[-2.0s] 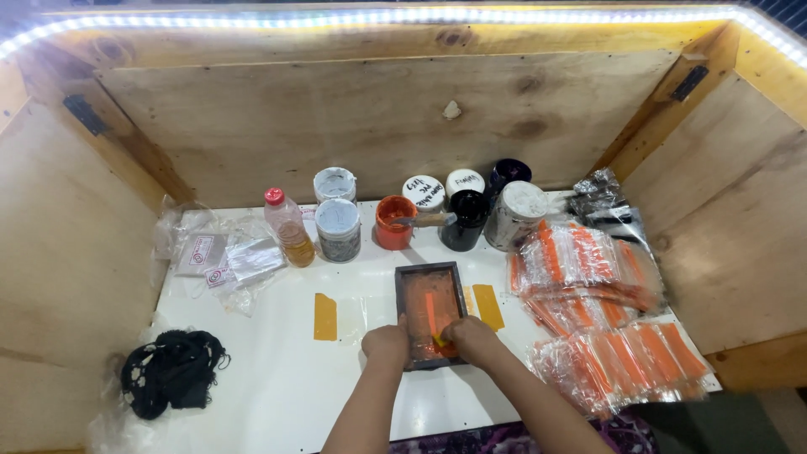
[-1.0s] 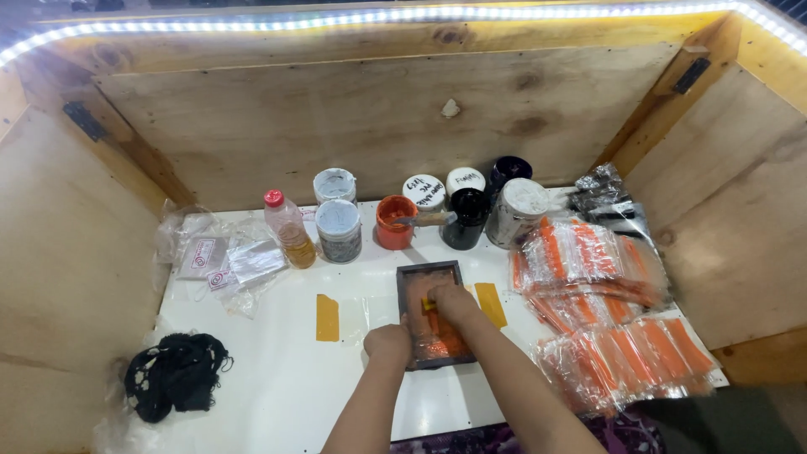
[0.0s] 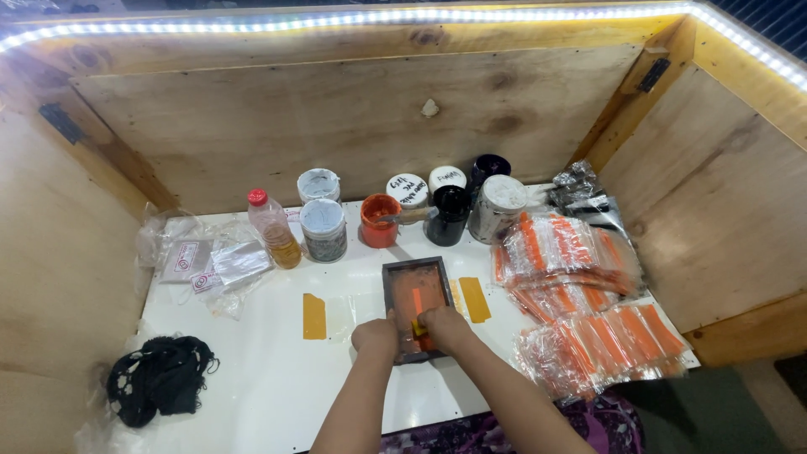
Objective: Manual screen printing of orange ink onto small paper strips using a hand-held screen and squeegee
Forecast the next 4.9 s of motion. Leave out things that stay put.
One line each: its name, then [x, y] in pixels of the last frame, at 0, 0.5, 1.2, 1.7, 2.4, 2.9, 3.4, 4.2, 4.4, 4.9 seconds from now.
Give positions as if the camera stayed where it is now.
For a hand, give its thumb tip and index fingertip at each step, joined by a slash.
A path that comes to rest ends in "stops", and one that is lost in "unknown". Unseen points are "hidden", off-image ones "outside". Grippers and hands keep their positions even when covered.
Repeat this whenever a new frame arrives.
small yellow squeegee: [419, 327] [423, 332] [415, 291] [421, 338] [415, 282] [418, 313] [427, 294] [434, 319] [435, 333] [443, 318]
left hand: [386, 347]/[392, 312] [386, 347]/[392, 312] [392, 358]/[391, 310] [402, 361]/[394, 309] [385, 346]/[393, 313] [384, 345]/[393, 314] [385, 343]/[392, 312] [389, 352]/[393, 313] stops
right hand: [429, 340]/[424, 330] [429, 342]/[425, 332] [423, 291]/[413, 277] [434, 335]/[431, 341] [422, 283]/[413, 279] [427, 318]/[426, 318] [428, 299]/[424, 297] [444, 327]/[444, 326] [450, 339]/[448, 340] [447, 320]/[443, 314]

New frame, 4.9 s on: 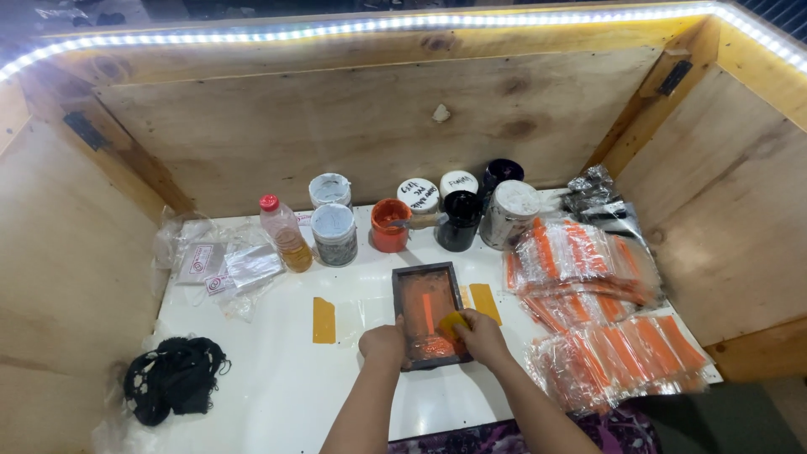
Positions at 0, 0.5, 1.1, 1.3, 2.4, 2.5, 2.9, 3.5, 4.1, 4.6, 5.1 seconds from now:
small yellow squeegee: [451, 324] [426, 348] [434, 296] [423, 286] [424, 307] [424, 319] [436, 303] [438, 325] [411, 314] [416, 293] [414, 309]
right hand: [455, 327]/[451, 320] [442, 343]/[433, 352] [437, 300]/[432, 294] [426, 289]/[418, 285] [431, 320]/[428, 314] [432, 329]/[432, 329] [438, 305]/[433, 302] [441, 332]/[443, 330] [421, 325]/[414, 315] [425, 297]/[416, 300] [426, 325]/[419, 322]

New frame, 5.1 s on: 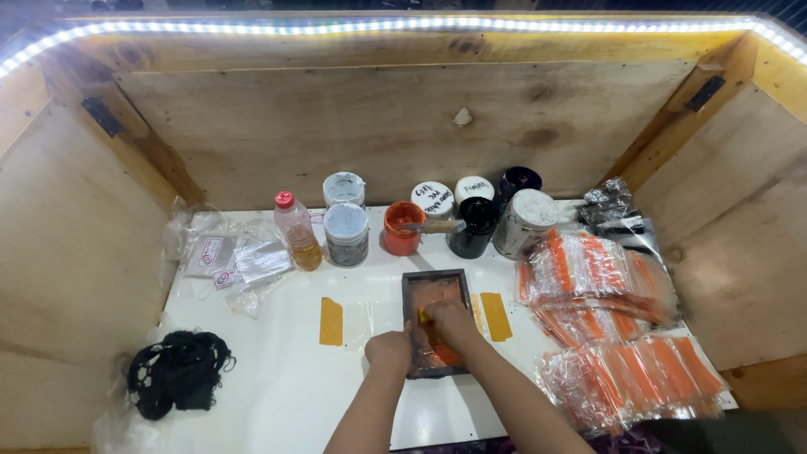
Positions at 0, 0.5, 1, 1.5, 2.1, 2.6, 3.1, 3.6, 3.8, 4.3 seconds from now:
small yellow squeegee: [424, 315] [436, 310] [434, 307] [434, 325] [435, 339] [434, 345] [434, 348] [431, 302] [432, 333] [430, 301]
left hand: [415, 375]/[410, 321] [418, 374]/[411, 321] [401, 361]/[410, 325] [400, 356]/[410, 324] [405, 373]/[408, 321] [404, 355]/[406, 309] [404, 346]/[408, 313] [398, 335]/[402, 313] stops
right hand: [435, 332]/[428, 328] [448, 326]/[436, 317] [438, 308]/[435, 312] [439, 331]/[439, 328] [445, 354]/[441, 348] [445, 353]/[442, 352] [449, 354]/[444, 357] [428, 308]/[430, 303] [436, 342]/[435, 340] [431, 310]/[432, 303]

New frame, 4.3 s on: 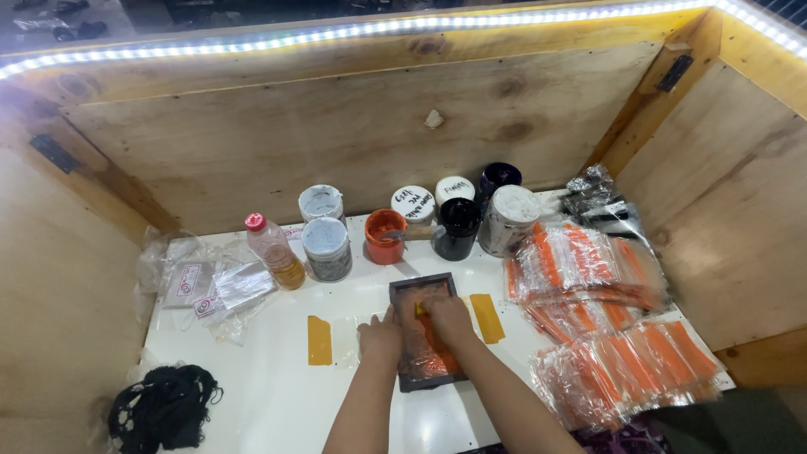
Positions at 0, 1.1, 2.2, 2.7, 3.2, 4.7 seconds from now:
small yellow squeegee: [420, 309] [431, 307] [417, 320] [422, 341] [425, 360] [430, 361]
left hand: [389, 347]/[395, 322] [389, 351]/[394, 325] [388, 346]/[391, 329] [387, 347]/[392, 326] [389, 348]/[393, 327] [415, 386]/[399, 345]
right hand: [421, 317]/[422, 310] [435, 310]/[433, 309] [430, 323]/[425, 325] [433, 346]/[431, 345] [437, 361]/[433, 362] [443, 365]/[434, 358]

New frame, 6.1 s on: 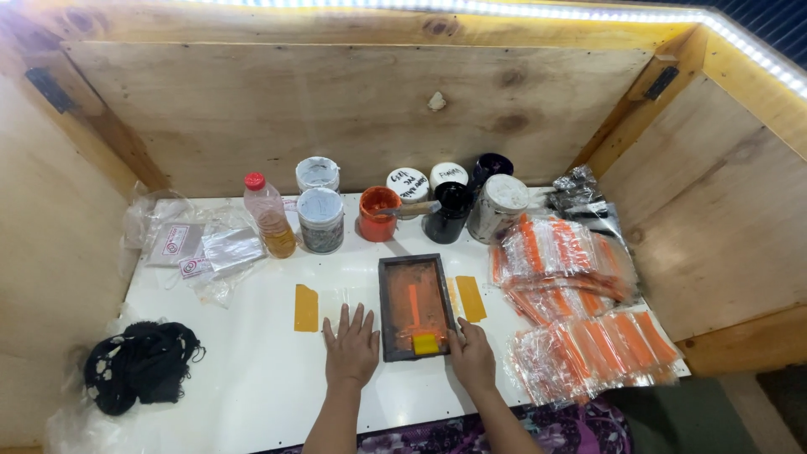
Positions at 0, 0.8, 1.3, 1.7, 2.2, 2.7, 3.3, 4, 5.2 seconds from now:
dark-framed printing screen: [416, 306] [417, 307] [418, 305] [421, 302] [463, 289] [400, 305] [382, 306] stops
left hand: [377, 332]/[372, 312] [375, 333]/[371, 313] [375, 332]/[371, 313] [375, 333]/[371, 314] [376, 335]/[371, 315] [364, 346]/[352, 326] [373, 359]/[346, 324] stops
right hand: [452, 333]/[459, 319] [454, 331]/[453, 318] [454, 331]/[457, 319] [456, 331]/[456, 320] [498, 319]/[495, 314] [439, 332]/[435, 320] [420, 330]/[416, 320] [420, 331]/[419, 319] [417, 339]/[418, 325]

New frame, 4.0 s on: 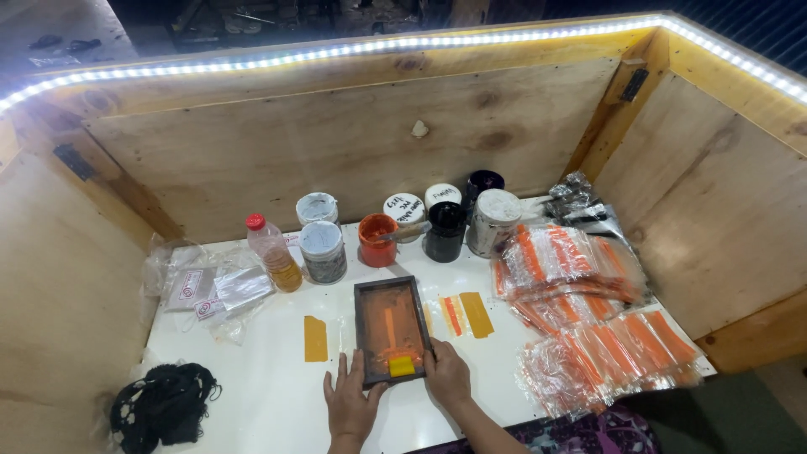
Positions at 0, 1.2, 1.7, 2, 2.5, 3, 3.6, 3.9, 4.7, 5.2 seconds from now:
small yellow squeegee: [401, 366] [401, 366] [401, 366] [401, 366] [401, 366] [390, 373] [390, 345] [386, 331] [366, 290] [364, 303]
left hand: [383, 382]/[359, 350] [379, 381]/[356, 354] [383, 384]/[360, 356] [375, 379]/[361, 358] [389, 378]/[367, 353] [390, 380]/[374, 362] [364, 346]/[353, 329] [364, 331]/[352, 316] [371, 331]/[361, 314] [366, 332]/[360, 314]
right hand: [428, 351]/[427, 340] [426, 360]/[426, 347] [428, 358]/[427, 351] [427, 359]/[427, 353] [416, 366]/[421, 354] [400, 379]/[404, 373] [406, 337]/[406, 341] [415, 326]/[407, 325] [388, 298]/[387, 294] [395, 326]/[388, 311]

